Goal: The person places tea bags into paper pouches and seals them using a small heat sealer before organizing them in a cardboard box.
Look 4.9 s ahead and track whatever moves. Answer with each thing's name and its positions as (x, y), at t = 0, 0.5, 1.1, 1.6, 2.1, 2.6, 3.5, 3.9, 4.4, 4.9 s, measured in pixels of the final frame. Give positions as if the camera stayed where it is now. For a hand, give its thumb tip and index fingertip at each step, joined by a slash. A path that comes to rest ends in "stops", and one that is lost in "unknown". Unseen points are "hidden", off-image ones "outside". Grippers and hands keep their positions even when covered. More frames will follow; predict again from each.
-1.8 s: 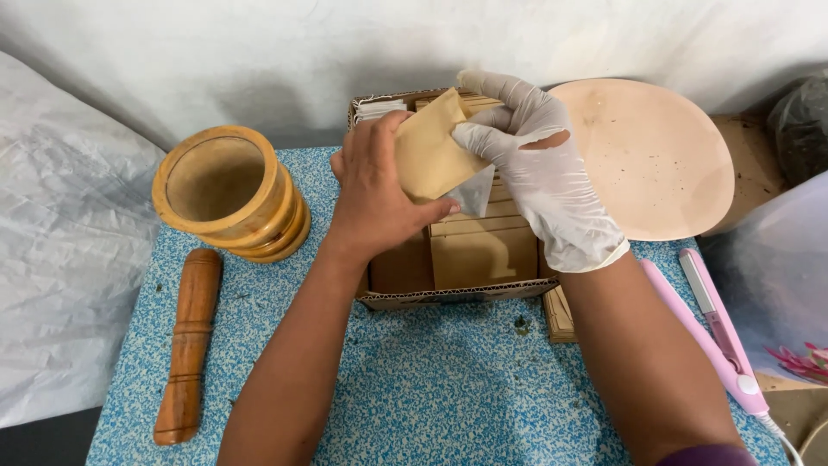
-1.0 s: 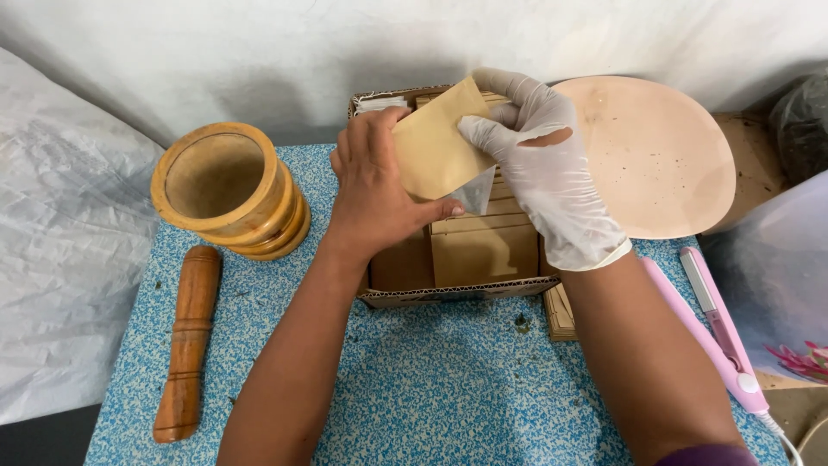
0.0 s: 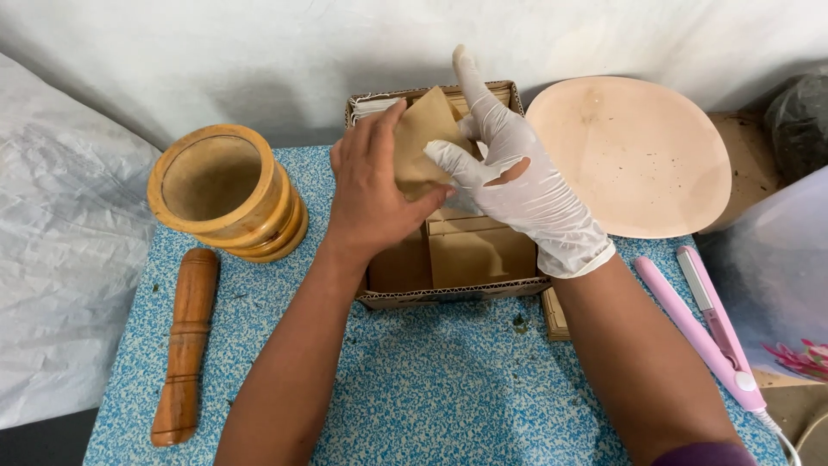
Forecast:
brown paper pouch: (424, 140) (428, 156) (422, 158) (422, 165) stops
white tea bag: (463, 198) (463, 198) (463, 198) (470, 170) (464, 156) (466, 119) (468, 128) (458, 129) (453, 129) (450, 126)
left hand: (453, 190)/(403, 105) (437, 202)/(418, 107) (463, 204)/(415, 112) (465, 214)/(414, 117) (466, 210)/(415, 128) (462, 208)/(408, 130) (463, 219)/(409, 134) (465, 228)/(416, 137) (464, 226)/(416, 137) (465, 212)/(407, 135)
right hand: (437, 146)/(466, 52) (475, 150)/(467, 45) (459, 130)/(468, 55) (465, 171)/(469, 118) (461, 130)/(467, 114) (494, 93)/(502, 91) (492, 95)/(494, 82) (479, 100)/(483, 87) (475, 107)/(478, 92) (473, 108)/(483, 88)

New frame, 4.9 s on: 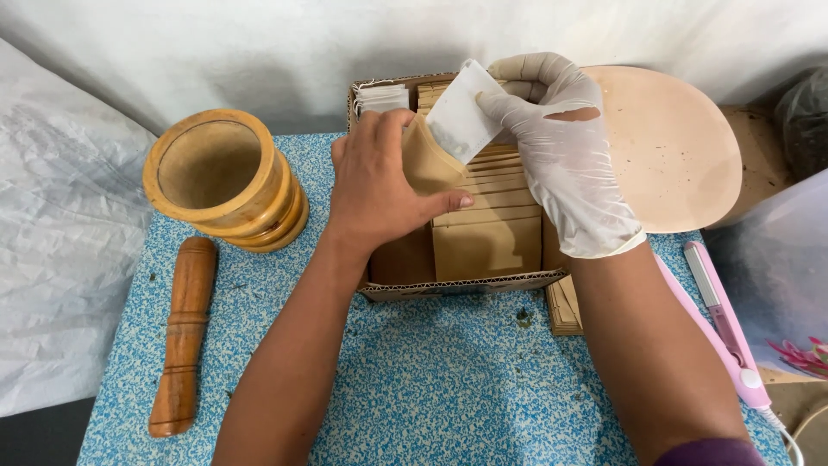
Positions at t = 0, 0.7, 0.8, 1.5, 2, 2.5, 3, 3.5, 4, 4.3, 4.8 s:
brown paper pouch: (427, 160) (426, 159) (426, 159) (426, 158) (426, 155) (431, 149) (429, 140) (424, 133) (427, 137) stops
white tea bag: (464, 113) (449, 129) (447, 130) (440, 135) (438, 133) hidden hidden hidden hidden hidden hidden
left hand: (472, 204)/(413, 123) (468, 201)/(412, 121) (467, 198)/(410, 121) (467, 204)/(412, 117) (466, 207)/(420, 120) (454, 188)/(416, 110) (440, 182)/(415, 111) (441, 180)/(403, 99) (453, 184)/(407, 97) stops
right hand: (483, 95)/(494, 75) (473, 104)/(474, 92) (469, 108)/(470, 95) (449, 136)/(451, 105) (447, 157)/(445, 100) (452, 131)/(454, 77) (453, 133)/(452, 71) (454, 122)/(476, 45) (449, 135)/(451, 63) (448, 133)/(459, 61) (457, 125)/(462, 62)

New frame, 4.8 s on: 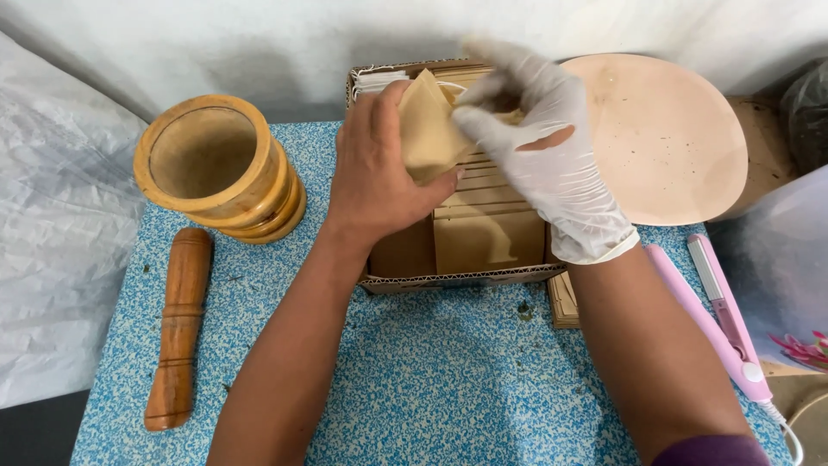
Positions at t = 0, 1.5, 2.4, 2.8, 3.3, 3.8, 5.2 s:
brown paper pouch: (428, 128) (412, 122) (413, 118) (413, 119) (418, 114) (421, 111) (437, 119)
left hand: (456, 174)/(408, 87) (453, 162)/(382, 87) (457, 161)/(382, 78) (452, 155)/(383, 81) (450, 162)/(378, 67) (463, 182)/(370, 59) (446, 172)/(421, 63)
right hand: (461, 113)/(467, 46) (459, 120)/(460, 66) (447, 119)/(458, 57) (449, 118)/(455, 59) (458, 108)/(469, 51) (466, 99)/(478, 45) (465, 99)/(467, 45)

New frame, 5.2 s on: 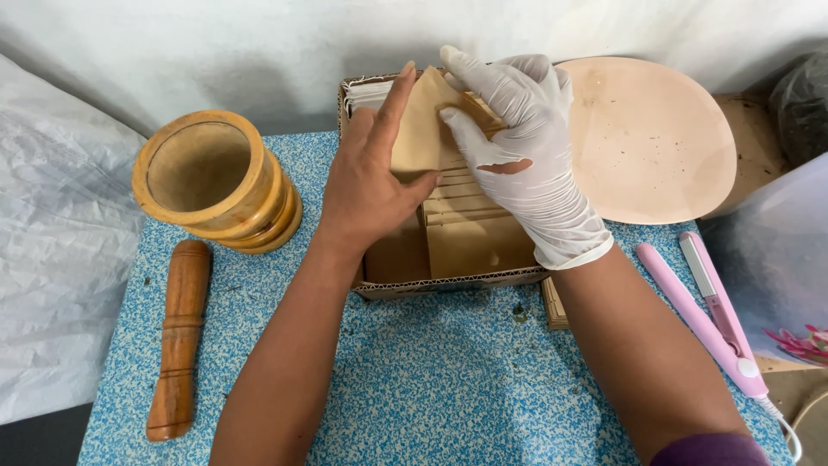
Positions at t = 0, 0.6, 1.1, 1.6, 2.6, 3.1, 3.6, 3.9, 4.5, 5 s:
brown paper pouch: (424, 126) (430, 136) (430, 134) (416, 135) (412, 154) (417, 166) (420, 172) stops
pink heat sealer: (709, 315) (709, 315) (709, 315) (709, 315) (709, 315) (709, 315) (709, 315) (709, 315) (714, 305) (743, 276)
left hand: (437, 176)/(407, 72) (448, 182)/(410, 75) (442, 181)/(401, 74) (448, 178)/(396, 83) (443, 198)/(408, 119) (449, 206)/(411, 103) (495, 175)/(496, 72) (653, 249)/(668, 175) (681, 274)/(676, 273) (681, 231)/(695, 207)
right hand: (451, 106)/(450, 54) (460, 108)/(468, 51) (451, 106)/(469, 49) (436, 131)/(438, 72) (423, 161)/(404, 120) (447, 146)/(430, 97) (560, 145)/(549, 106) (698, 196)/(718, 149) (667, 326)/(707, 281) (719, 277)/(767, 244)

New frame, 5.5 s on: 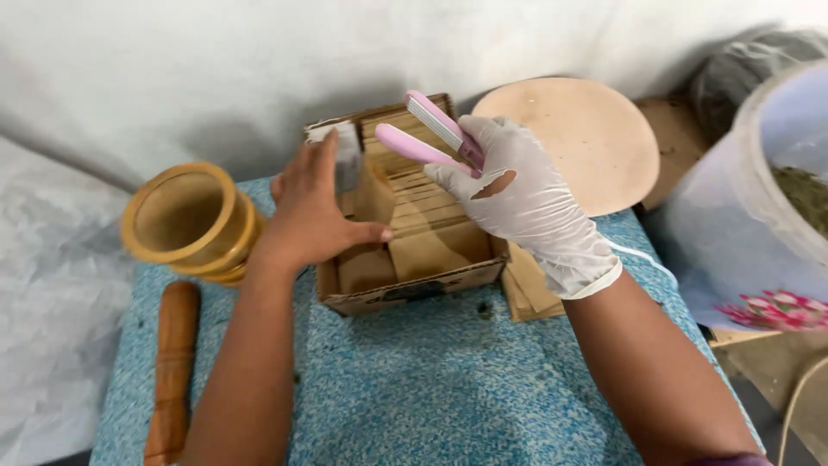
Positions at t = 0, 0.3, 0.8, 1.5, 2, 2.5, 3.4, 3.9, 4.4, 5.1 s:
brown paper pouch: (373, 195) (372, 202) (364, 196) (363, 191) (360, 196) (357, 195) (352, 208) (359, 212) (352, 211) (352, 219)
pink heat sealer: (463, 160) (429, 185) (416, 195) (409, 179) (402, 184) (396, 182) (385, 184) (393, 180) stops
left hand: (393, 232)/(333, 133) (400, 234)/(347, 149) (399, 216)/(346, 149) (399, 212)/(330, 133) (391, 208)/(312, 124) (390, 208)/(303, 122) (340, 164)/(349, 178) (351, 164)/(351, 182) (342, 160)/(349, 172) (339, 158)/(315, 195)
right hand: (442, 165)/(477, 172) (406, 195)/(422, 163) (390, 202)/(410, 162) (386, 184)/(400, 170) (381, 191)/(397, 156) (378, 185)/(392, 157) (367, 178)/(379, 196) (385, 178)/(377, 167) (377, 172)/(395, 170) (382, 174)/(417, 180)

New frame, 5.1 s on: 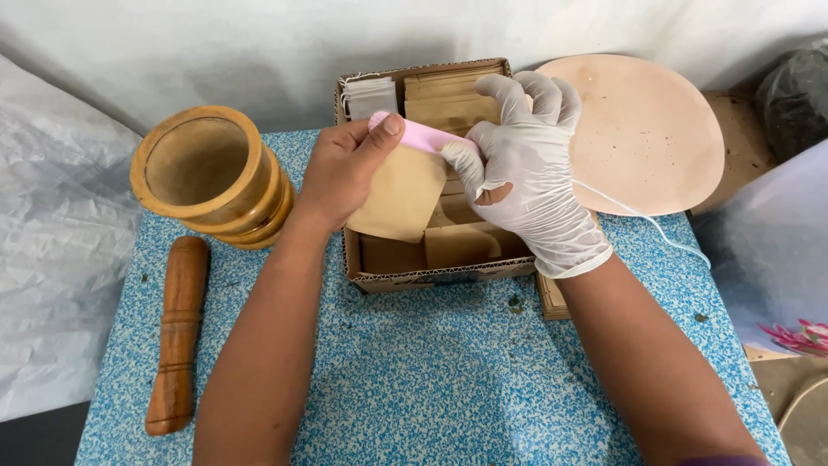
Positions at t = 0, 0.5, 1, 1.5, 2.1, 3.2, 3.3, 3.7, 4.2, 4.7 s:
left hand: (397, 120)/(363, 160) (397, 126)/(379, 159) (394, 124)/(365, 160) (390, 122)/(361, 161) (392, 121)/(351, 160) (390, 121)/(385, 155) (391, 120)/(378, 158) (388, 114)/(383, 150) (388, 114)/(365, 155) (388, 114)/(363, 155)
right hand: (442, 144)/(475, 155) (442, 149)/(472, 145) (444, 145)/(460, 145) (426, 168)/(447, 104) (415, 177)/(465, 152) (430, 148)/(481, 161) (431, 148)/(482, 162) (433, 151)/(454, 130) (425, 167)/(413, 120) (415, 181)/(410, 119)

